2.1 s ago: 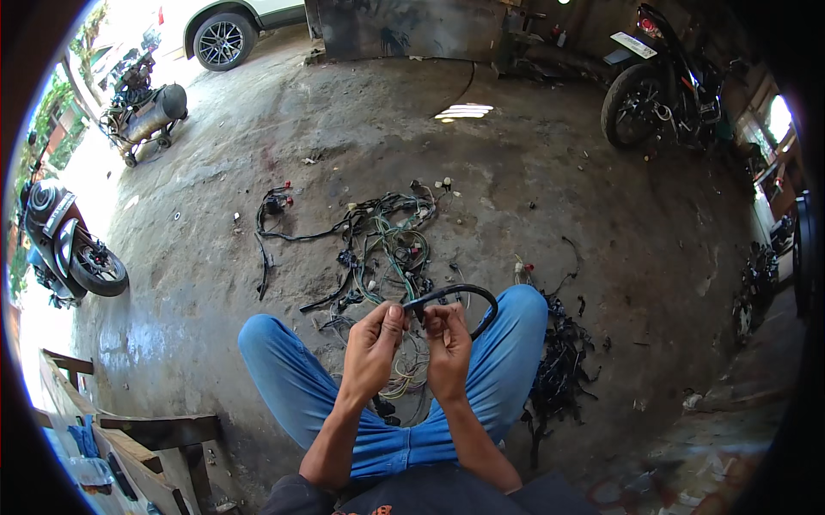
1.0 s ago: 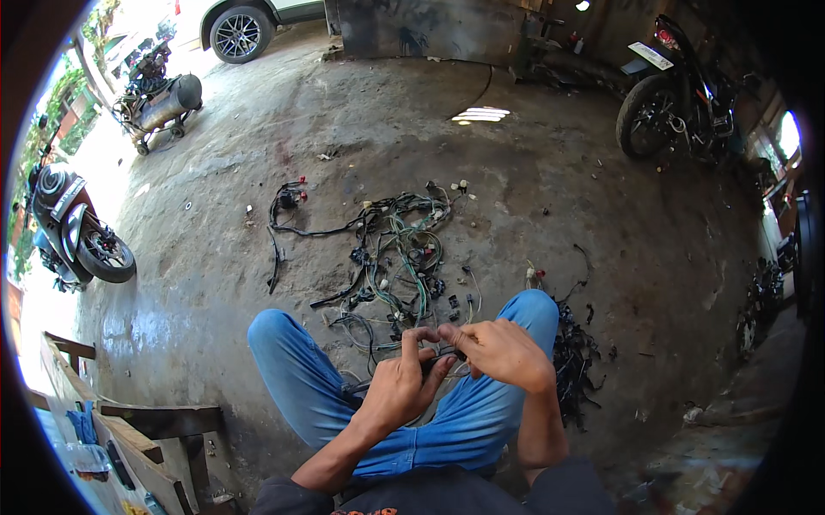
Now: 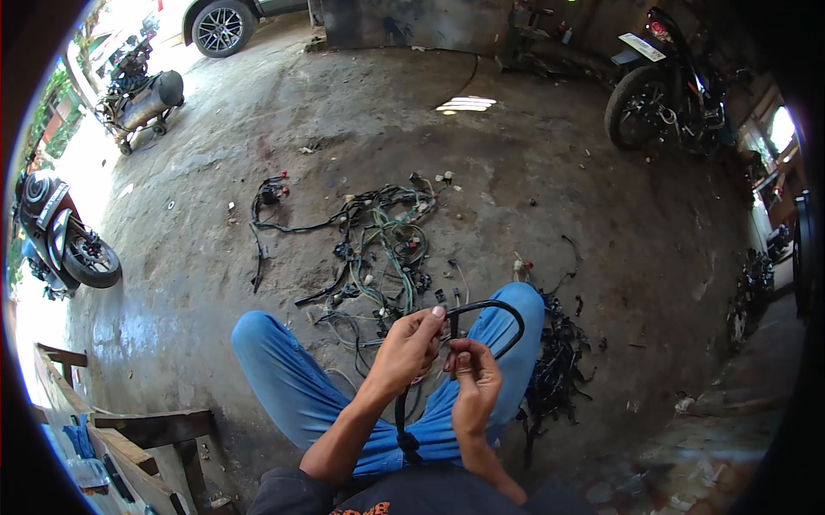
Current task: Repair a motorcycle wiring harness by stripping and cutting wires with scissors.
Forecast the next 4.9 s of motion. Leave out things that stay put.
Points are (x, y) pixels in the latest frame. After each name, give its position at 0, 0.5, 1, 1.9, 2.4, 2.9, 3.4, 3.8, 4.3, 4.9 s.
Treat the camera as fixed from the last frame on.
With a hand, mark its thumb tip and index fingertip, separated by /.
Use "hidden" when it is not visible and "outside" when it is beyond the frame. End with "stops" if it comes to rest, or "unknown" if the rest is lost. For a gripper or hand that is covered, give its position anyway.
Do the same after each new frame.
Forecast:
black-taped wiring harness: (462, 309) (445, 340) (408, 353) (412, 323) (396, 338) (394, 366) (404, 359) (404, 337) (399, 349) (407, 321)
black electrical tape: (454, 332) (429, 318) (420, 326) (399, 346) (387, 311) (396, 321) (399, 271) (397, 289) (395, 312) (393, 337)
left hand: (440, 309)/(443, 334) (419, 338)/(441, 331) (410, 347)/(425, 345) (390, 373)/(406, 367) (401, 305)/(402, 305) (389, 311)/(397, 333) (390, 277)/(412, 265) (378, 376)/(383, 379) (393, 336)/(390, 356) (385, 341)/(392, 346)
right hand: (460, 350)/(453, 343) (442, 293)/(426, 288) (441, 342)/(436, 315) (428, 334)/(437, 320) (418, 340)/(405, 338) (414, 365)/(395, 386) (421, 368)/(405, 382) (413, 352)/(398, 331) (402, 358)/(410, 315) (416, 325)/(412, 327)

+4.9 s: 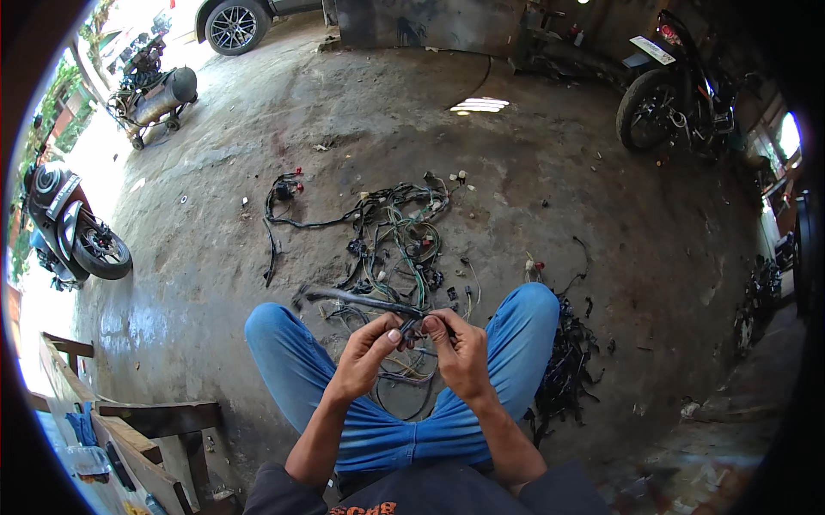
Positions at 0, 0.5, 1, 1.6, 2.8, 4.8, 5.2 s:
black-taped wiring harness: (421, 314) (389, 347) (438, 312) (423, 322) (445, 312) (427, 348) (425, 333)
black electrical tape: (407, 330) (404, 307) hidden hidden hidden hidden hidden
left hand: (399, 333)/(406, 339) (423, 289)/(420, 286) (380, 307)/(408, 329) (416, 326)/(409, 357) (390, 310)/(387, 282) (437, 335)/(428, 344) (397, 269)/(400, 281)
right hand: (431, 318)/(427, 321) (406, 345)/(397, 371) (443, 328)/(448, 315) (438, 332)/(440, 316) (456, 329)/(462, 309) (428, 371)/(425, 359) (435, 351)/(437, 337)

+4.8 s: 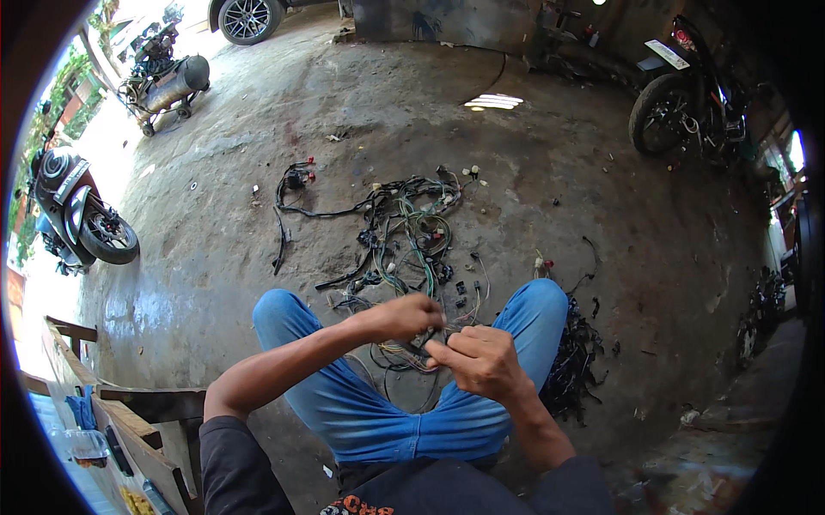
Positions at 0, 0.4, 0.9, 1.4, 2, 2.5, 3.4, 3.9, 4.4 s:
black-taped wiring harness: (436, 340) (435, 324) (432, 302) (427, 310) (428, 320) (446, 309) (436, 303) (459, 291) (389, 336)
left hand: (446, 328)/(436, 336) (410, 259)/(413, 271) (377, 289)/(392, 309) (382, 267)/(389, 275) (376, 277)/(389, 290) (416, 269)/(411, 250) (430, 279)/(427, 310) (370, 297)/(380, 326) (406, 211)/(426, 237)
right hand: (436, 362)/(434, 350) (444, 343)/(446, 329) (436, 312)/(429, 324) (447, 311)/(434, 336) (454, 319)/(440, 338) (456, 317)/(442, 322) (440, 316)/(445, 296) (471, 298)/(457, 315) (412, 331)/(408, 364)

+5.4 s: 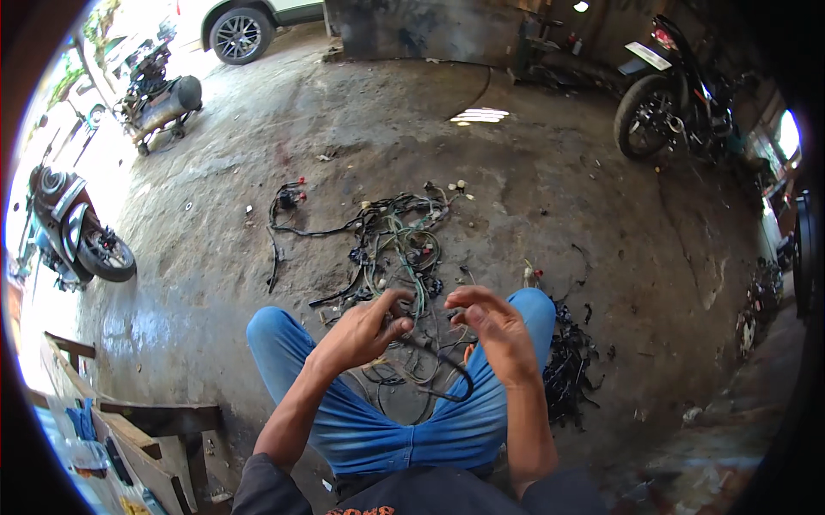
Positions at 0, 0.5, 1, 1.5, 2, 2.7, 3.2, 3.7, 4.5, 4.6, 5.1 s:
black-taped wiring harness: (423, 345) (414, 315) (428, 329) (408, 297) (408, 296) (416, 307) (295, 235) (411, 324) (425, 362) (423, 365) (428, 356)
black electrical tape: hidden hidden hidden (429, 367) (454, 378) hidden hidden hidden (509, 254) stops
left hand: (414, 326)/(407, 305) (401, 331)/(392, 318) (420, 351)/(412, 338) (397, 327)/(393, 326) (388, 329)/(396, 334) (395, 337)/(386, 321) (295, 304)/(287, 291) (374, 343)/(370, 315) (380, 348)/(407, 350) (380, 350)/(407, 351) (384, 364)/(393, 340)
right hand: (469, 316)/(455, 306) (463, 346)/(473, 329) (429, 334)/(442, 324) (412, 354)/(417, 363) (462, 346)/(456, 361) (415, 319)/(430, 312) (492, 329)/(492, 346) (591, 308)/(590, 289) (512, 352)/(533, 305) (457, 372)/(467, 317) (450, 350)/(447, 336)

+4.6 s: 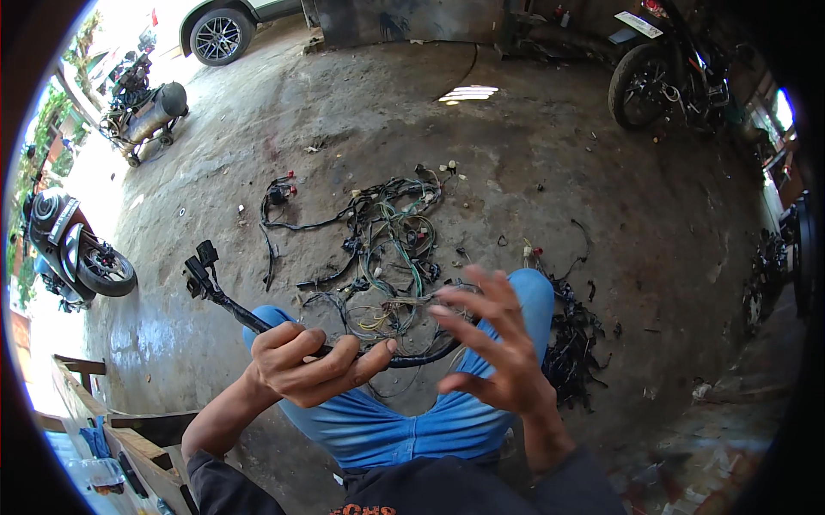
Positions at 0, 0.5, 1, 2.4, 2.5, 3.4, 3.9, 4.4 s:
black-taped wiring harness: (412, 360) (416, 351) (433, 361) (422, 369) (420, 367) (427, 362) (354, 261) (325, 164)
left hand: (368, 347)/(394, 348) (374, 362)/(378, 338) (405, 373)/(398, 355) (388, 377)/(383, 356) (388, 375)/(381, 354) (387, 360)/(383, 360) (283, 306)/(310, 341) (249, 221)/(272, 230)
right hand: (449, 366)/(455, 309) (441, 343)/(435, 330) (448, 351)/(455, 342) (429, 365)/(437, 351) (429, 366)/(438, 349) (433, 367)/(449, 329) (421, 303)/(422, 288) (396, 317)/(386, 311)

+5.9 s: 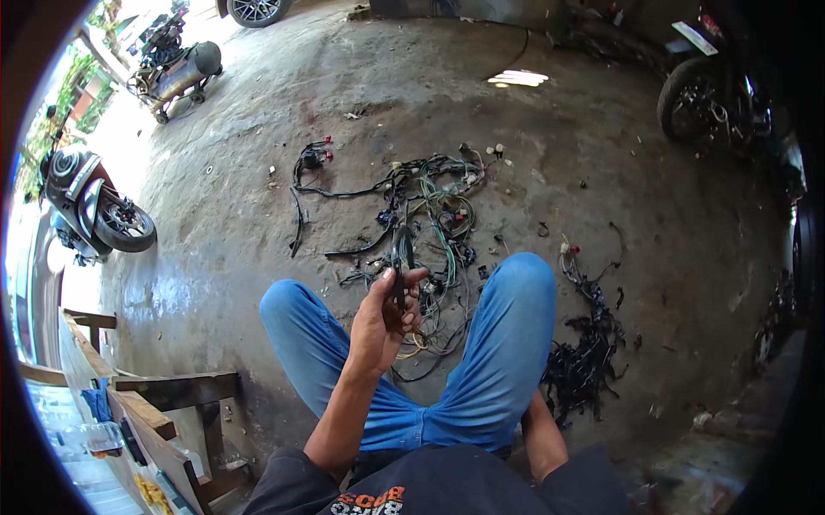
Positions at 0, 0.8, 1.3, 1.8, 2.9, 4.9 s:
black-taped wiring harness: (401, 264) (405, 256) (423, 266) (429, 266) (449, 264) (469, 270)
orange-handled scissors: hidden (613, 363) (452, 383) (460, 379) (467, 371) (475, 375)
left hand: (386, 271)/(423, 274) (394, 259)/(430, 262) (414, 270)/(452, 278) (420, 272)/(457, 280) (438, 290)/(459, 309) (459, 321)/(474, 329)
right hand: (475, 312)/(475, 303) (626, 360)/(594, 360) (461, 380)/(428, 394) (465, 377)/(435, 393) (473, 369)/(444, 382) (483, 372)/(449, 391)

